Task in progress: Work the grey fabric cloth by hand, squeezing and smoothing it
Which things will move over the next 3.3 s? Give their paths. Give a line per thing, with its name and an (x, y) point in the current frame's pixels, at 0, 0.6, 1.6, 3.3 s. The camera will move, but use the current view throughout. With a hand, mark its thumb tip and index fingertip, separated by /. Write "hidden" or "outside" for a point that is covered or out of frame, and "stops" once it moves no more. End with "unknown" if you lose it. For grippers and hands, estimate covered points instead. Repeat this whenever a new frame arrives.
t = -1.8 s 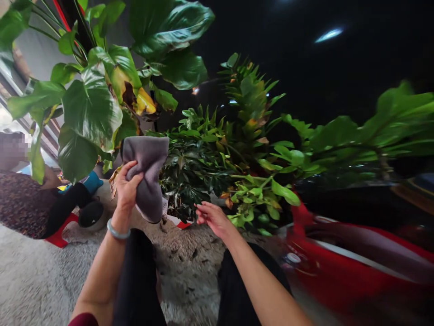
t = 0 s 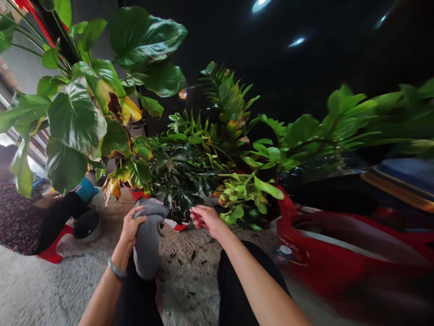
grey fabric cloth: (148, 234) (158, 223) (157, 236) (152, 208)
left hand: (147, 214)/(143, 205) (157, 209)/(153, 199) (150, 213)/(145, 206) (148, 204)/(141, 200)

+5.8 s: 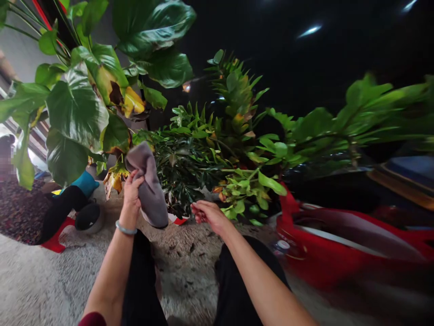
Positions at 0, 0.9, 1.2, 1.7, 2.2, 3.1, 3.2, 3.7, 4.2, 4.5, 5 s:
grey fabric cloth: (149, 184) (176, 205) (178, 202) (180, 198) (147, 194) (188, 201) (197, 182) (185, 184) (174, 193) (185, 213) (153, 220)
left hand: (144, 182)/(137, 174) (169, 202)/(164, 188) unknown

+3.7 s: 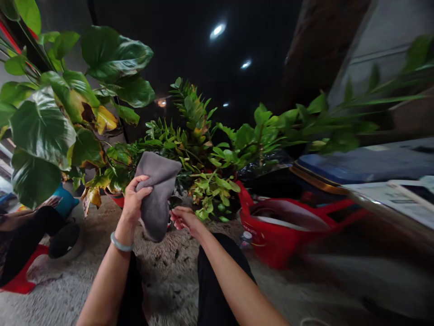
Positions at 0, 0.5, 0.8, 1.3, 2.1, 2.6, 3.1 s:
grey fabric cloth: (156, 191) (147, 201) (159, 218) (132, 231) (127, 211) (134, 218) (149, 223)
left hand: (152, 190)/(147, 180) (142, 195)/(135, 185) (163, 209)/(159, 200) (127, 214)/(123, 208) (120, 203)/(113, 196) (131, 207)/(126, 198) (148, 214)/(145, 206)

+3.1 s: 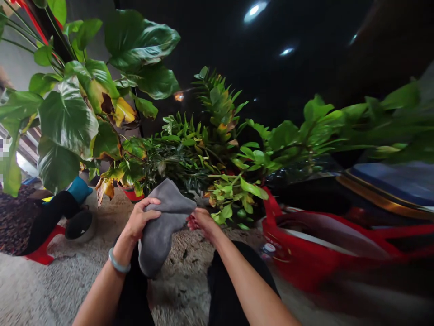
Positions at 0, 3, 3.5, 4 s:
grey fabric cloth: (163, 221) (134, 186) (139, 186) (181, 183)
right hand: (184, 211)/(188, 215) (132, 185)/(137, 172) (137, 187)/(143, 171) (178, 176)/(182, 172)

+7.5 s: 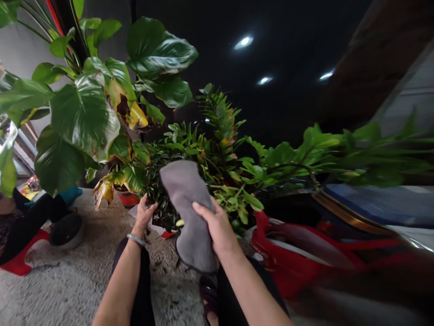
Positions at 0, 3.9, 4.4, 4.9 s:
grey fabric cloth: (191, 214) (203, 256) (176, 248) (194, 255)
left hand: (158, 204)/(152, 194) (142, 206)/(135, 201) (160, 206)/(158, 200) (159, 212)/(156, 206)
right hand: (190, 205)/(191, 198) (198, 224)/(195, 227) (171, 224)/(170, 224) (185, 227)/(183, 225)

